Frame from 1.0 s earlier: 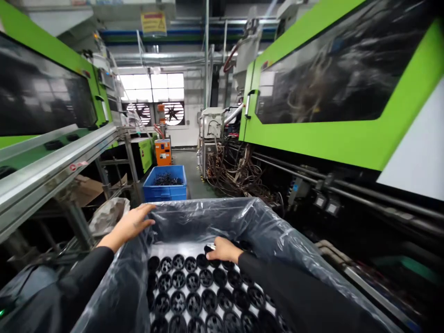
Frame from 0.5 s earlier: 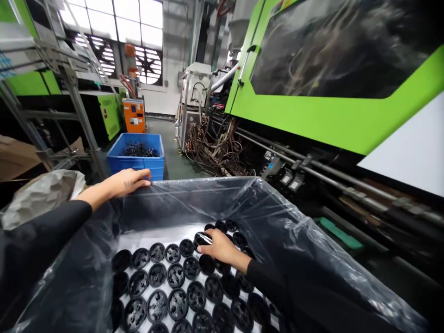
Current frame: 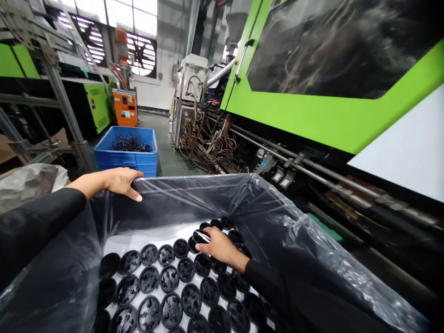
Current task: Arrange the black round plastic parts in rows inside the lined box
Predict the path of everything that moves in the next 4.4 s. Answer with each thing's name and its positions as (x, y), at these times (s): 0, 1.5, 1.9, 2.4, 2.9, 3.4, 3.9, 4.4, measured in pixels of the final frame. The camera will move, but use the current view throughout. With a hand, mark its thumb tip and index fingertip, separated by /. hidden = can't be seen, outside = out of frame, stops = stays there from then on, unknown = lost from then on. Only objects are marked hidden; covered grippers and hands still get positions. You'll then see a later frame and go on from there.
black round plastic part: (201, 239) (192, 227) stops
slim metal trimming knife: (205, 237) (195, 228) (196, 226) (193, 225) (193, 227) stops
left hand: (142, 195)/(142, 181) (161, 191)/(159, 175) (158, 182)/(159, 179) (161, 184)/(160, 179) stops
right hand: (199, 242)/(202, 233) (190, 230)/(193, 220) (192, 228)/(195, 220) (190, 231)/(195, 220) stops

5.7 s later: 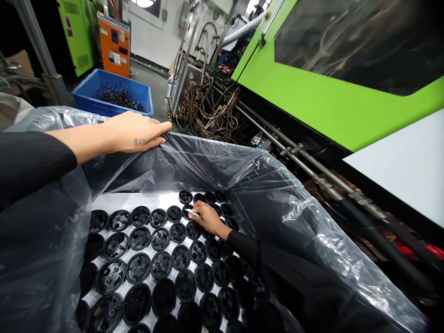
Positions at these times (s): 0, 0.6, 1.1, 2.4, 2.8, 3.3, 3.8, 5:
slim metal trimming knife: (194, 213) (193, 214) (191, 197) (190, 200) (188, 201) (187, 198) hidden hidden
right hand: (189, 215)/(193, 216) (190, 218)/(193, 217) (187, 200)/(190, 197) (187, 201)/(187, 195) (185, 201)/(186, 198) (184, 201)/(184, 194) (155, 204)/(153, 196) (123, 212)/(119, 200)

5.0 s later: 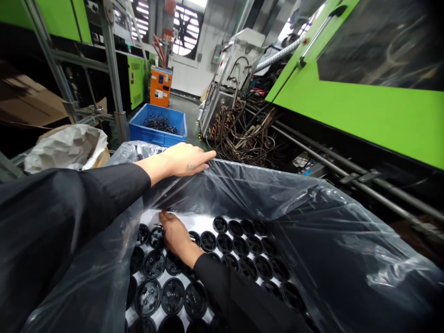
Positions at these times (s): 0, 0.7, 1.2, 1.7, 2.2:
left hand: (208, 167)/(208, 160) (204, 171)/(209, 160) stops
right hand: (159, 230)/(156, 218) (153, 223)/(153, 212) (149, 226)/(148, 213) (149, 225)/(150, 216) (150, 224)/(151, 218)

